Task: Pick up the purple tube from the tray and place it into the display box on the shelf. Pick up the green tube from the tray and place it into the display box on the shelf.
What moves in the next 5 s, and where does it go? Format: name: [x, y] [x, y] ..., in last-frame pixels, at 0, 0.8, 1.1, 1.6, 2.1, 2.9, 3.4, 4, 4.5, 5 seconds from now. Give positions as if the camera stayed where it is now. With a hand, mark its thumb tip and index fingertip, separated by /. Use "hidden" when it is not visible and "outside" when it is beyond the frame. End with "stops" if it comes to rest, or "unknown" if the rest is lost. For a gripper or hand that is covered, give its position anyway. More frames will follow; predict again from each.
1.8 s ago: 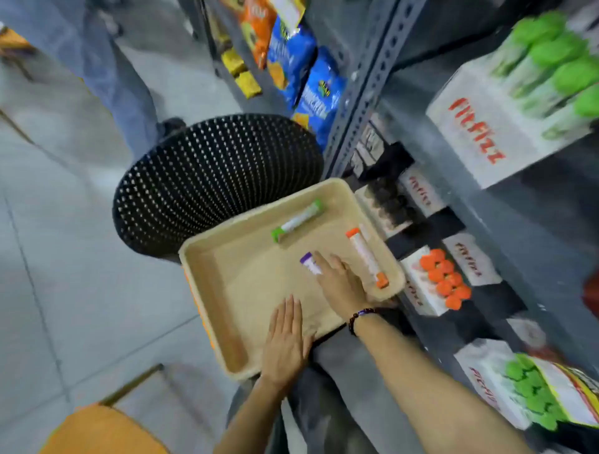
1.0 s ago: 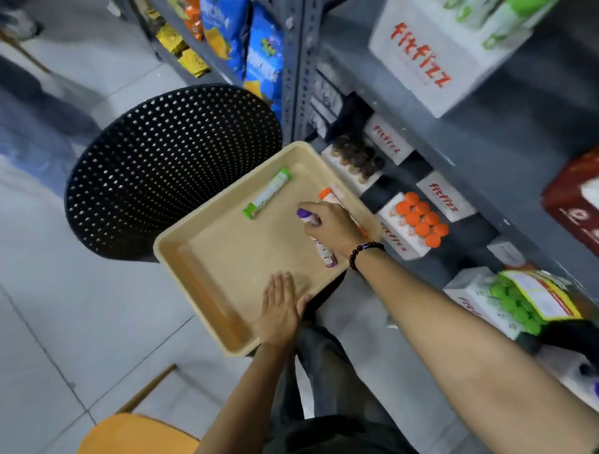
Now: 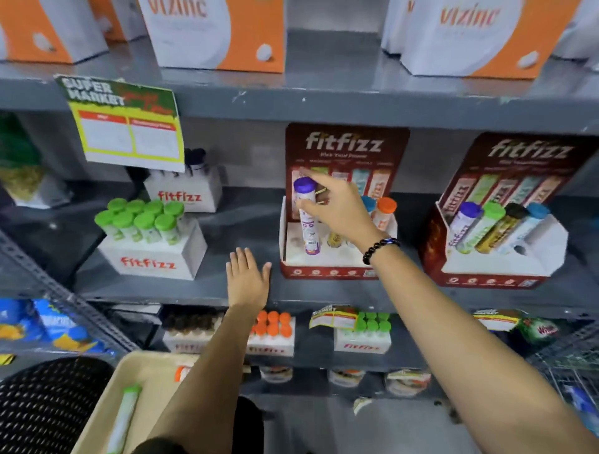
white tube with purple cap: [309, 217] [307, 207] [302, 211] [300, 215] [296, 220] stops
white tube with green cap: [124, 420] [124, 420] [124, 420] [124, 420] [124, 420] [124, 420] [124, 420] [124, 420] [131, 427] [132, 356]
left hand: [265, 262]/[243, 248] [270, 270]/[249, 252] [270, 269]/[249, 252] [270, 268]/[249, 252] [270, 269]/[249, 252] [217, 337]/[207, 326] [172, 448]/outside [190, 451]/outside [191, 452]/outside [173, 421]/[162, 434]
right hand: [301, 201]/[300, 172] [315, 199]/[295, 185] [312, 206]/[299, 194] [300, 203]/[295, 187] [293, 210]/[291, 196] [196, 252]/[190, 239] [138, 385]/[127, 387] [138, 384]/[131, 390] [146, 397]/[135, 400] [143, 338]/[122, 338]

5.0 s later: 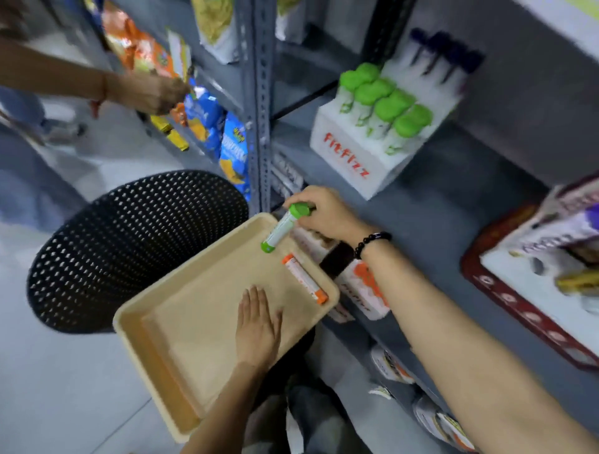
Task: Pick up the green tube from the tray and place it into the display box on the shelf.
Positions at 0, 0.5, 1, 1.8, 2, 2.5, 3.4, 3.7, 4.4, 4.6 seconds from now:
white tube with green cap: [285, 227] [526, 235] outside outside outside outside outside outside [597, 256] [597, 256]
left hand: [280, 302]/[260, 296] [415, 244]/[387, 215] [453, 252]/[442, 219] [457, 255]/[446, 219] stops
right hand: [301, 221]/[286, 207] [555, 228]/[553, 186] outside outside outside outside outside outside outside outside

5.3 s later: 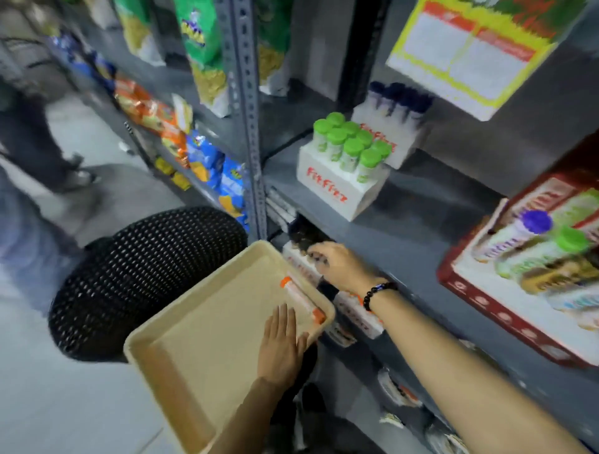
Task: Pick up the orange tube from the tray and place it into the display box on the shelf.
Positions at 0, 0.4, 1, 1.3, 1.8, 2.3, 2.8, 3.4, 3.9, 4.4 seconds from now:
white tube with orange cap: [303, 300] [303, 300] [296, 296] [298, 293] [374, 284] outside outside outside outside outside
left hand: [304, 334]/[289, 327] [291, 343]/[275, 343] [295, 347]/[275, 331] [295, 348]/[275, 332] [330, 320]/[310, 306] [499, 372]/[469, 329] outside outside stops
right hand: [320, 261]/[308, 252] [295, 285]/[283, 281] [280, 280]/[278, 283] [288, 277]/[281, 279] [366, 272]/[371, 265] outside outside outside outside outside

